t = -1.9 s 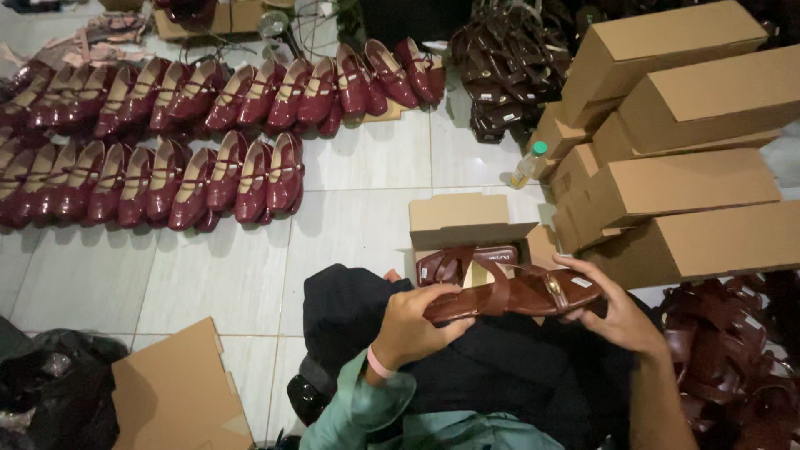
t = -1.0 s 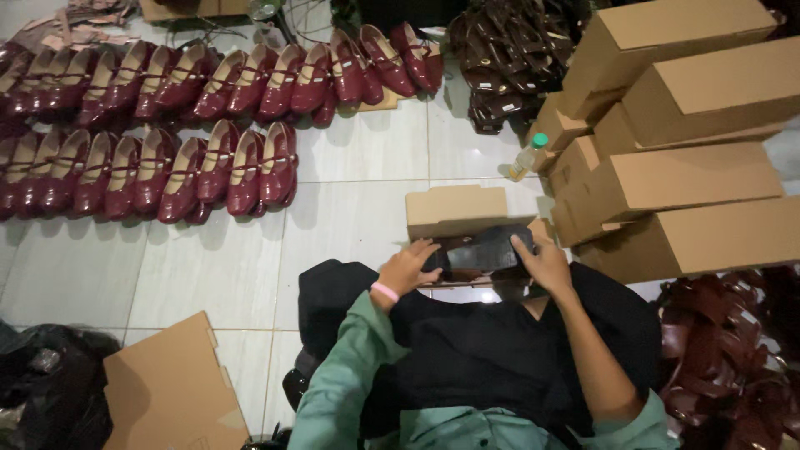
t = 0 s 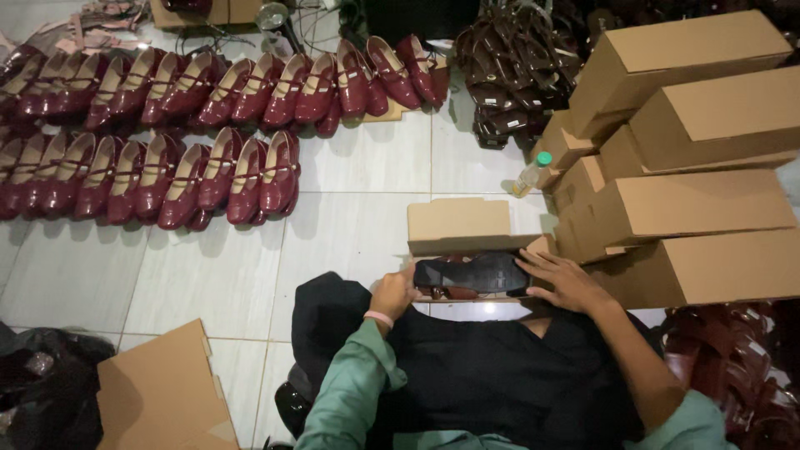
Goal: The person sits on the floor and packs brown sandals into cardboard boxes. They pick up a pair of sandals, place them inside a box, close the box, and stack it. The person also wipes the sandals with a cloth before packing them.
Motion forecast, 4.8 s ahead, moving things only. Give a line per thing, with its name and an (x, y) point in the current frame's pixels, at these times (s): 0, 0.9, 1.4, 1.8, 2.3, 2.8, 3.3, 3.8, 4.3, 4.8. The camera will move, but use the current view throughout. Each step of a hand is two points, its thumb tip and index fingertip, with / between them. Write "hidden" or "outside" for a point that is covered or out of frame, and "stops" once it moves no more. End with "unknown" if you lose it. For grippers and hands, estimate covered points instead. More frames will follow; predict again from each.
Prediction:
brown strappy sandal: (472, 273) (452, 272) hidden hidden hidden hidden hidden hidden hidden hidden
cardboard shoe box: (475, 269) (468, 265) (482, 264) (477, 264) (474, 262) (488, 254) (594, 243) (724, 182) (750, 170) (750, 170)
left hand: (418, 288)/(414, 258) (432, 293)/(414, 253) (426, 284)/(402, 241) (455, 297)/(457, 278) (447, 298)/(457, 285) (456, 292)/(459, 261) (555, 285)/(569, 227) (716, 214)/(722, 166) (694, 418)/(704, 384) (620, 392)/(623, 374)
right hand: (526, 291)/(516, 258) (460, 254)/(470, 222) (488, 294)/(468, 268) (519, 298)/(480, 274) (504, 299)/(483, 281) (512, 297)/(488, 275) (597, 314)/(639, 286) (693, 274)/(697, 257) (791, 439)/outside (782, 418)/outside

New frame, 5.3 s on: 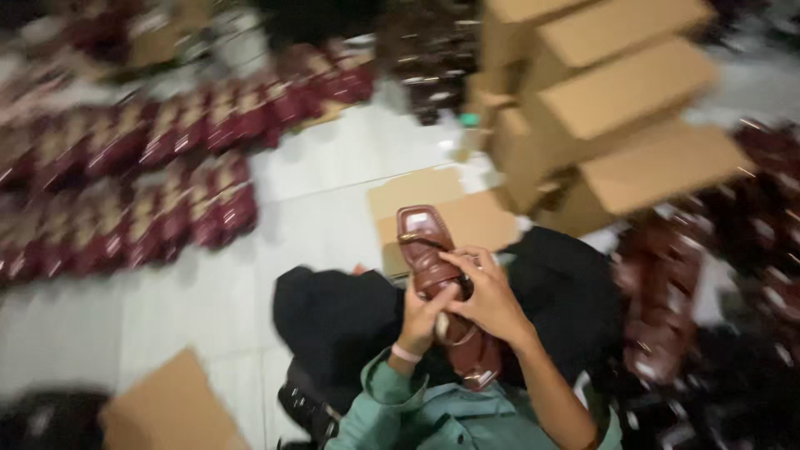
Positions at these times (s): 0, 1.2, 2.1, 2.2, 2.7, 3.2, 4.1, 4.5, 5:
cardboard shoe box: (625, 100) (625, 100) (625, 100) (625, 100) (625, 100) (625, 100) (625, 100) (585, 121) (578, 103)
pair of brown sandals: (446, 294) (321, 213) (321, 213) (321, 213) (321, 213) (321, 213) hidden hidden hidden
bunch of brown sandals: (656, 297) (656, 297) (628, 296) (628, 295) (666, 276) (412, 215) (296, 216) (281, 214) (281, 214)
left hand: (449, 288)/(436, 262) (549, 284)/(552, 269) (641, 274)/(617, 274) (647, 274)/(626, 272) (698, 315)/(636, 260) (407, 247)/(345, 202) (291, 201)/(241, 186) (537, 169)/(500, 117) (563, 253)/(556, 234)
right hand: (448, 304)/(445, 256) (636, 239)/(653, 234) (650, 281)/(637, 289) (653, 282)/(638, 288) (679, 313)/(682, 300) (425, 239)/(418, 222) (444, 224)/(472, 202) (588, 148)/(653, 130) (602, 274)/(622, 267)

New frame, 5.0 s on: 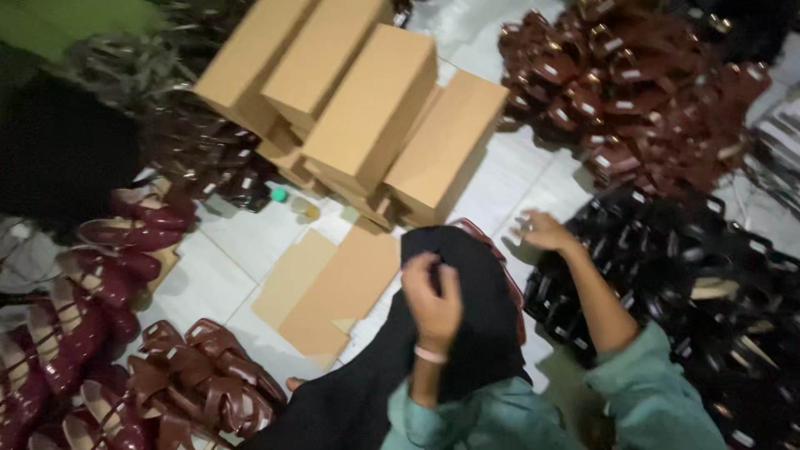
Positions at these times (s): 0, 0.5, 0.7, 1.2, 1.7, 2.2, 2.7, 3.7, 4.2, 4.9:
pair of brown sandals: (498, 262) (513, 273) (539, 252) outside outside outside stops
grey cloth: hidden hidden hidden hidden outside outside outside (380, 426) (575, 293) (535, 290)
left hand: (450, 269)/(432, 256) (520, 336)/(517, 319) (459, 338)/(449, 323) outside outside outside outside outside (453, 365)/(444, 331) (521, 355)/(485, 309)
right hand: (508, 231)/(519, 211) (500, 276)/(509, 255) (533, 267)/(560, 238) (270, 411)/(252, 378) (335, 345)/(332, 336) (331, 340)/(329, 335) (354, 417)/(327, 391) outside/(341, 427) (678, 234)/(700, 225) (546, 290)/(533, 279)

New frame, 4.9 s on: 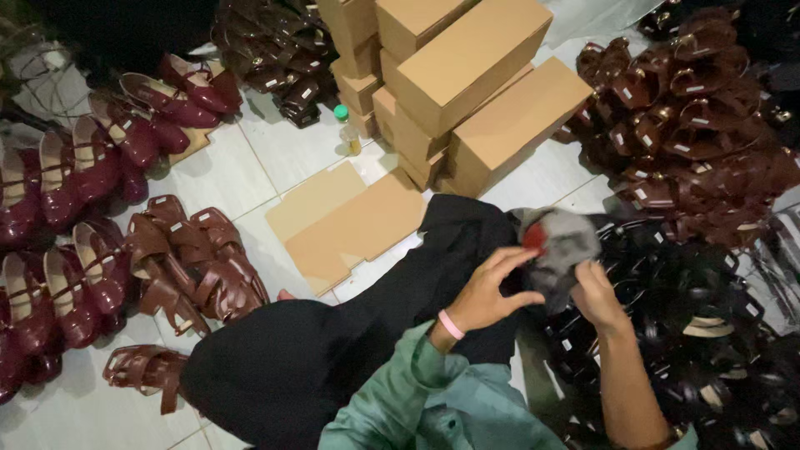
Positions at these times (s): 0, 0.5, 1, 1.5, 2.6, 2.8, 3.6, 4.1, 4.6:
grey cloth: (560, 254) (548, 267) (512, 249) (438, 189) (437, 182) (469, 194) (624, 266) (616, 242) (602, 238)
small plastic bottle with green cap: (348, 129) (348, 129) (348, 129) (348, 129) (352, 148) (368, 145) (466, 177) (532, 198) (515, 190)
brown sandal with gold buckle: hidden hidden hidden (136, 270) (145, 208) (262, 210) (410, 251) (348, 212) (380, 228)
brown sandal with gold buckle: hidden hidden hidden hidden hidden (291, 278) (413, 346) (386, 289) (386, 289)
left hand: (543, 293)/(527, 245) (525, 276)/(521, 252) (462, 257)/(466, 248) (145, 265)/(121, 280) (198, 228)/(137, 243) (314, 256)/(268, 236) (406, 276)/(408, 233) (324, 214)/(320, 189) (319, 222)/(361, 189)
right hand: (565, 260)/(552, 252) (601, 260)/(560, 257) (516, 252)/(534, 220) (372, 160)/(369, 145) (350, 139)/(358, 130) (388, 144)/(395, 136) (682, 201)/(696, 206) (544, 183)/(566, 179) (550, 205)/(558, 189)

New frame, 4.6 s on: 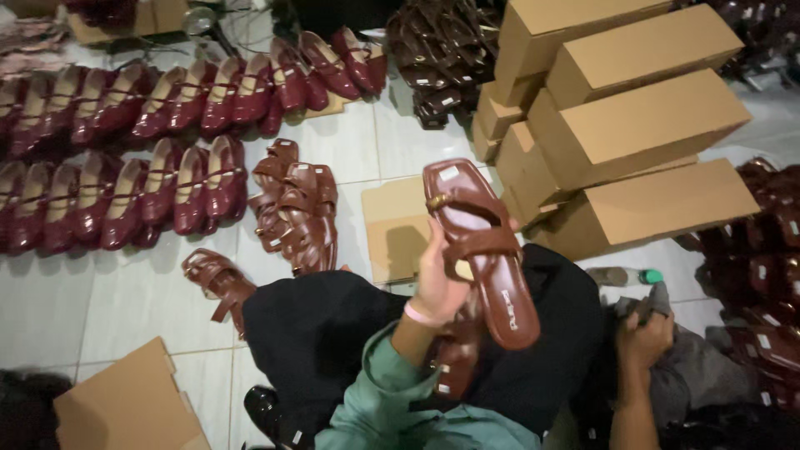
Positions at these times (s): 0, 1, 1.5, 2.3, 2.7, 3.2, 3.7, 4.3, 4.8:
grey cloth: (688, 363) (605, 380) (609, 382) (612, 381) (613, 380) (610, 372) (613, 373) (611, 370) (618, 368)
brown sandal with gold buckle: (481, 250) (509, 324) (503, 322) (502, 317) (497, 311) (518, 336) (528, 349) (533, 338) (519, 306)
left hand: (429, 220)/(479, 207) (472, 316)/(495, 295) (466, 313)/(490, 297) (462, 294)/(512, 299) (468, 308)/(516, 304) (484, 350)/(484, 338) (497, 344)/(510, 330) (478, 321)/(509, 317) (448, 279)/(497, 277)
right hand: (644, 303)/(660, 291) (506, 367)/(515, 375) (508, 375)/(512, 376) (506, 385)/(509, 384) (504, 399)/(522, 401) (513, 357)/(531, 359) (533, 398)/(538, 396) (506, 372)/(524, 367) (504, 363)/(518, 347)

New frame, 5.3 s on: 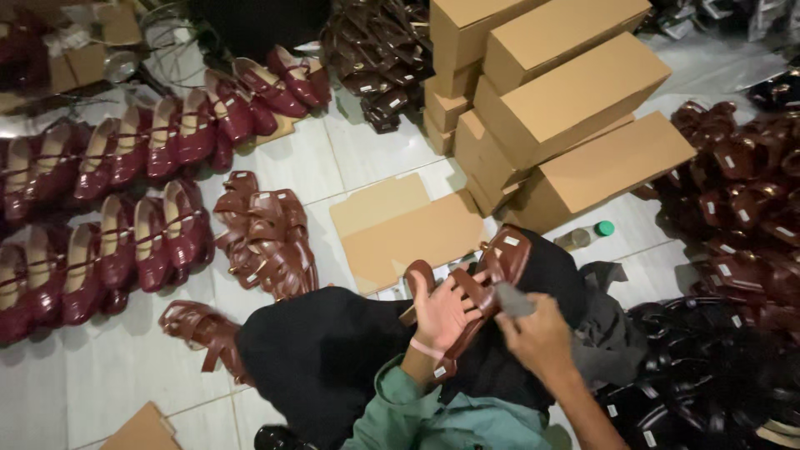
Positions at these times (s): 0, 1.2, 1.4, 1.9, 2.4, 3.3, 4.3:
grey cloth: (602, 331) (595, 326) (593, 324) (598, 323) (597, 320) (606, 307) (606, 298)
small plastic bottle with green cap: (582, 236) (582, 236) (582, 236) (582, 236) (582, 236) (582, 236) (657, 248)
left hand: (412, 272)/(470, 266) (424, 282)/(469, 274) (424, 282)/(470, 274) (424, 282)/(472, 274) (422, 279)/(477, 272) (420, 281)/(488, 274) (421, 287)/(482, 267)
right hand: (493, 326)/(507, 313) (508, 335)/(515, 331) (507, 333)/(513, 329) (510, 335)/(514, 329) (507, 326)/(514, 314) (590, 251)/(627, 246) (691, 267)/(666, 250)

